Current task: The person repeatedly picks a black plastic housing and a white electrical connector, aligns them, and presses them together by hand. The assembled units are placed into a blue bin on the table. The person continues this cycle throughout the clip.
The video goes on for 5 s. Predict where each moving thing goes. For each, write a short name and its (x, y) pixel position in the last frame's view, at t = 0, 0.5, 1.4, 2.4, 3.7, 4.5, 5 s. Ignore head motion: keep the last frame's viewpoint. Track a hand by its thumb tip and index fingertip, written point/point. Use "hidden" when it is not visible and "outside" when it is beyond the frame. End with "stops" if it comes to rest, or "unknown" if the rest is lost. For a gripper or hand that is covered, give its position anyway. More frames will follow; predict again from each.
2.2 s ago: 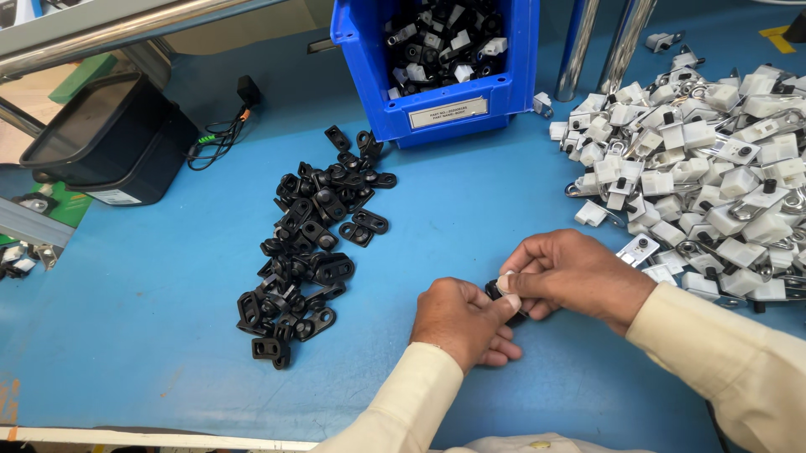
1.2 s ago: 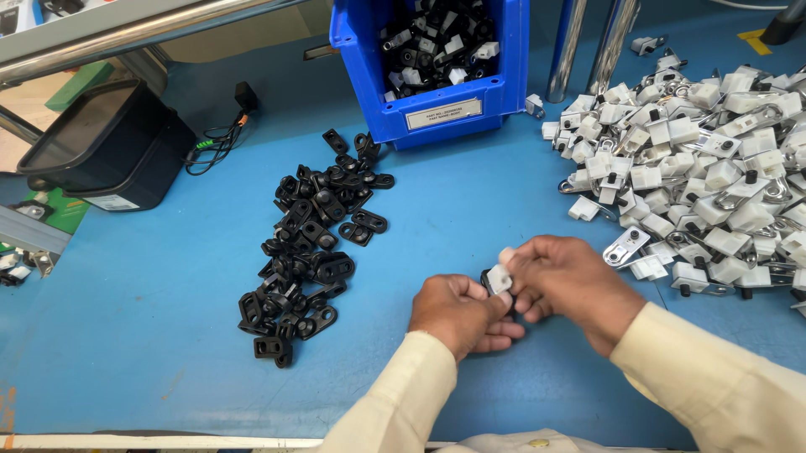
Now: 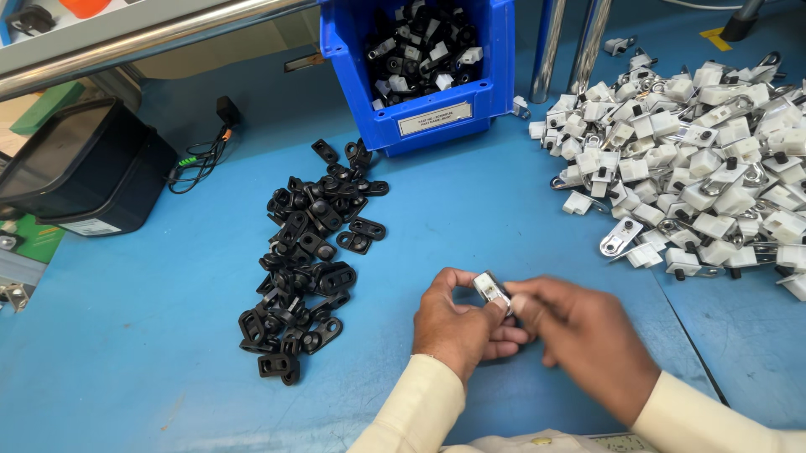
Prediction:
black plastic housing: (500, 287) (508, 283) (524, 283) (511, 279) (508, 294) (521, 307) (530, 297)
white connector with metal tab: (489, 289) (498, 284) (515, 284) (508, 275) (518, 296) (521, 301) (525, 295)
left hand: (500, 299)/(486, 284) (511, 292)/(492, 278) (502, 280)/(504, 285) (499, 272)/(498, 293) (522, 293)/(501, 303) (510, 290)/(505, 309) (510, 292)/(509, 302)
right hand: (520, 300)/(510, 292) (524, 282)/(517, 300) (532, 257)/(525, 277) (532, 265)/(519, 294) (535, 262)/(523, 284) (532, 308)/(519, 284) (537, 303)/(526, 286)

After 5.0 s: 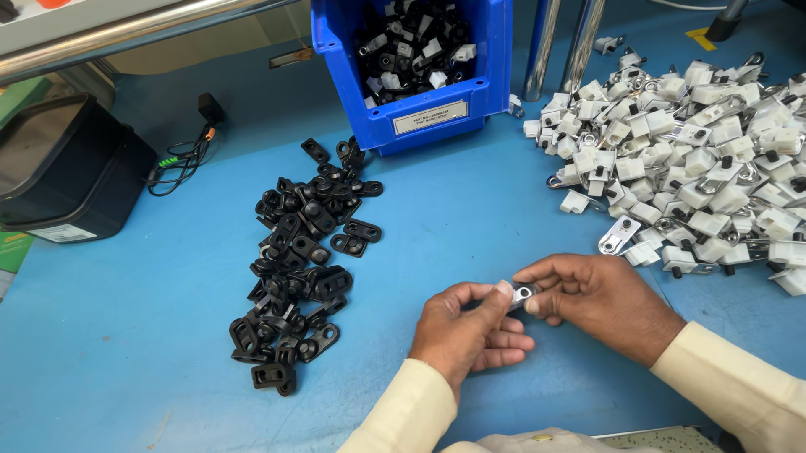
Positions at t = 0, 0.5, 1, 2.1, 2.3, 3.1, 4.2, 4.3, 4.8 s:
black plastic housing: (524, 296) (494, 299) (447, 95) hidden hidden hidden hidden hidden hidden
white connector with metal tab: (519, 293) (506, 292) (435, 79) hidden hidden hidden hidden hidden hidden
black plastic housing: (363, 230) (363, 230) (363, 230) (363, 230) (363, 230) (428, 247) (512, 304) (514, 302) (501, 305)
white connector with metal tab: (617, 235) (617, 235) (617, 235) (587, 251) (566, 267) (543, 291) (520, 284) (520, 277) (507, 291)
left hand: (505, 291)/(503, 301) (510, 310)/(501, 297) (427, 275)/(427, 276) (372, 253)/(366, 239) (366, 233)/(358, 217) (423, 235)/(413, 230) (495, 290)/(487, 296) (495, 284)/(487, 294) (480, 281)/(483, 285)
right hand: (531, 301)/(520, 284) (525, 292)/(517, 286) (488, 111)/(487, 95) (575, 260)/(582, 239) (557, 271)/(559, 249) (538, 298)/(546, 267) (520, 291)/(521, 263) (521, 287)/(520, 261) (515, 303)/(506, 280)

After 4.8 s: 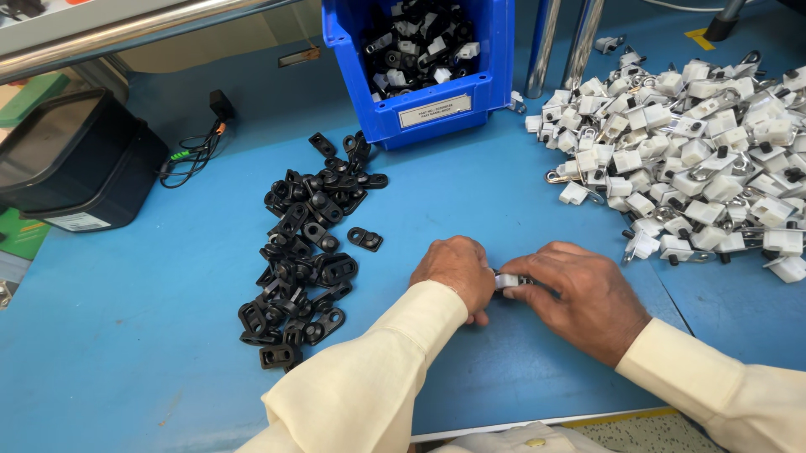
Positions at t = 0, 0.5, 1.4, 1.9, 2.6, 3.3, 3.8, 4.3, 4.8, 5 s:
black plastic housing: (502, 289) (500, 281) (501, 289) (491, 273) (499, 280) (500, 288) (488, 274) (502, 268) (490, 274) (488, 271)
white connector with metal tab: (509, 281) (501, 270) (500, 266) (501, 264) (501, 261) (499, 264) (486, 266) (494, 264) (483, 273) (489, 267)
left hand: (482, 275)/(485, 279) (502, 289)/(481, 301) (484, 274)/(489, 288) (513, 277)/(495, 304) (509, 263)/(493, 297) (494, 283)/(508, 299) (497, 282)/(488, 278) (502, 282)/(492, 256) (488, 287)/(479, 258) (494, 283)/(484, 254)
right hand: (516, 296)/(508, 273) (501, 286)/(495, 254) (500, 272)/(491, 254) (501, 265)/(494, 263) (499, 267)/(497, 268) (491, 265)/(502, 260) (498, 259)/(507, 279) (512, 259)/(511, 276) (511, 275)/(508, 288) (507, 274)/(509, 289)

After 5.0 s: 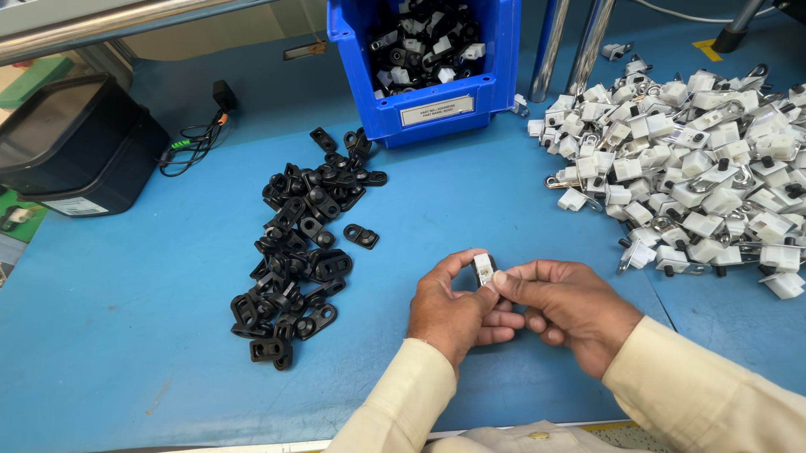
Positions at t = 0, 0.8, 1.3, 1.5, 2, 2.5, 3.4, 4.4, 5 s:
black plastic housing: (484, 273) (473, 273) (495, 296) (488, 279) (497, 265) (489, 271) (492, 271) (507, 279) (514, 287)
white connector with metal tab: (484, 269) (470, 270) (494, 292) (486, 274) (494, 269) (488, 270) (496, 267) (512, 276) (511, 287)
left hand: (489, 286)/(481, 256) (482, 277)/(467, 259) (479, 280)/(472, 285) (468, 266)/(479, 277) (479, 258)/(486, 272) (470, 262)/(480, 279) (493, 271)/(495, 284) (509, 281)/(502, 293) (510, 286)/(502, 302)
right hand: (502, 278)/(504, 292) (493, 276)/(490, 293) (492, 274)/(499, 288) (512, 249)/(507, 273) (505, 261)/(505, 276) (505, 265)/(499, 281) (522, 254)/(508, 282) (519, 253)/(514, 283) (523, 264)/(508, 276)

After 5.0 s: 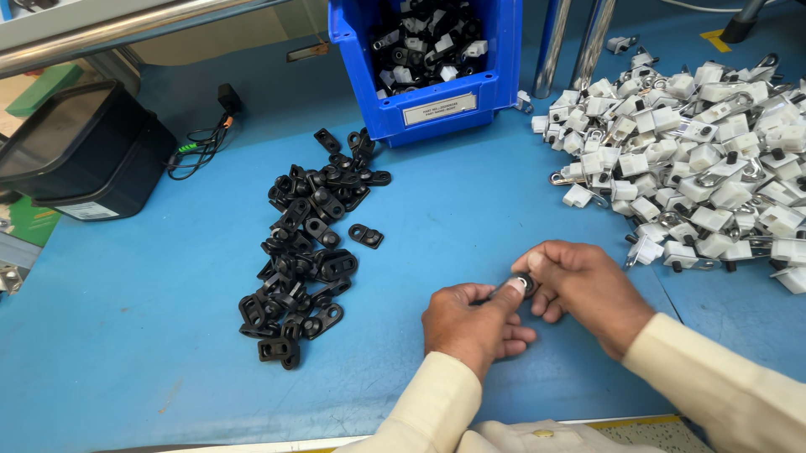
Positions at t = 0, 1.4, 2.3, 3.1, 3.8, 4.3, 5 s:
black plastic housing: (520, 284) (486, 277) hidden hidden hidden hidden hidden
white connector with metal tab: (518, 284) (491, 263) hidden hidden hidden hidden hidden
black plastic housing: (365, 235) (365, 235) (375, 236) (464, 292) (500, 297) (516, 306) (500, 302)
white connector with metal tab: (577, 196) (577, 196) (582, 195) (527, 254) (523, 257) (516, 274) (508, 297)
left hand: (516, 284)/(508, 299) (490, 325)/(480, 298) (379, 243)/(373, 232) (465, 280)/(449, 284) (487, 282)/(476, 287) (497, 295)/(483, 297) (486, 287)/(491, 299)
right hand: (530, 262)/(514, 273) (512, 255)/(495, 252) (583, 205)/(582, 181) (521, 264)/(527, 241) (525, 265)/(524, 243) (518, 287)/(520, 257) (517, 309)/(508, 286)

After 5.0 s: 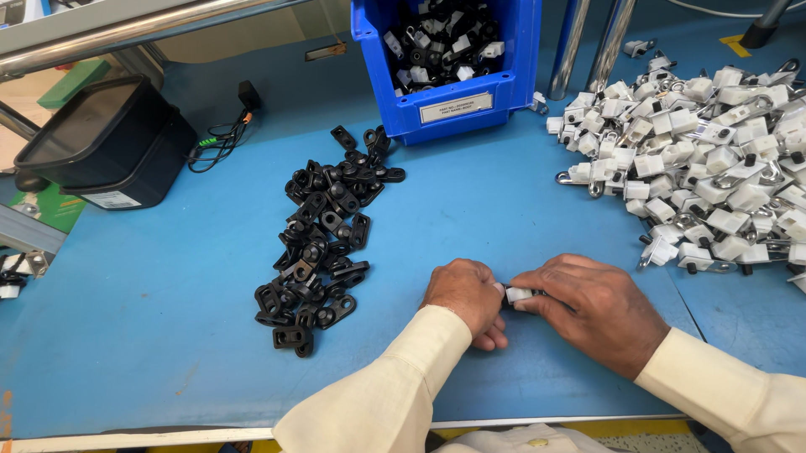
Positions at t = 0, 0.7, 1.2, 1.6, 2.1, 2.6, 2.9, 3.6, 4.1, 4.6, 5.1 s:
black plastic housing: (510, 299) (504, 291) (511, 305) (505, 298) (507, 299) (490, 292) (484, 287) (491, 286) (490, 279) stops
white connector with metal tab: (518, 294) (512, 277) (508, 281) (506, 281) (499, 281) (494, 285) (486, 283) (490, 286) (486, 278) stops
left hand: (496, 286)/(500, 299) (539, 302)/(505, 324) (500, 289)/(504, 312) (521, 301)/(504, 323) (504, 293)/(510, 310) (506, 295)/(496, 310) (495, 298)/(478, 295) (504, 299)/(490, 281) (502, 292)/(487, 275) (501, 285)/(480, 270) (494, 286)/(474, 274)
right hand: (526, 308)/(517, 285) (513, 280)/(507, 264) (510, 285)/(502, 265) (498, 281)/(508, 281) (494, 277)/(505, 284) (489, 272)/(501, 285) (501, 264)/(511, 298) (514, 286)/(509, 289) (510, 280)/(507, 298) (510, 269)/(504, 297) (516, 266)/(506, 289)

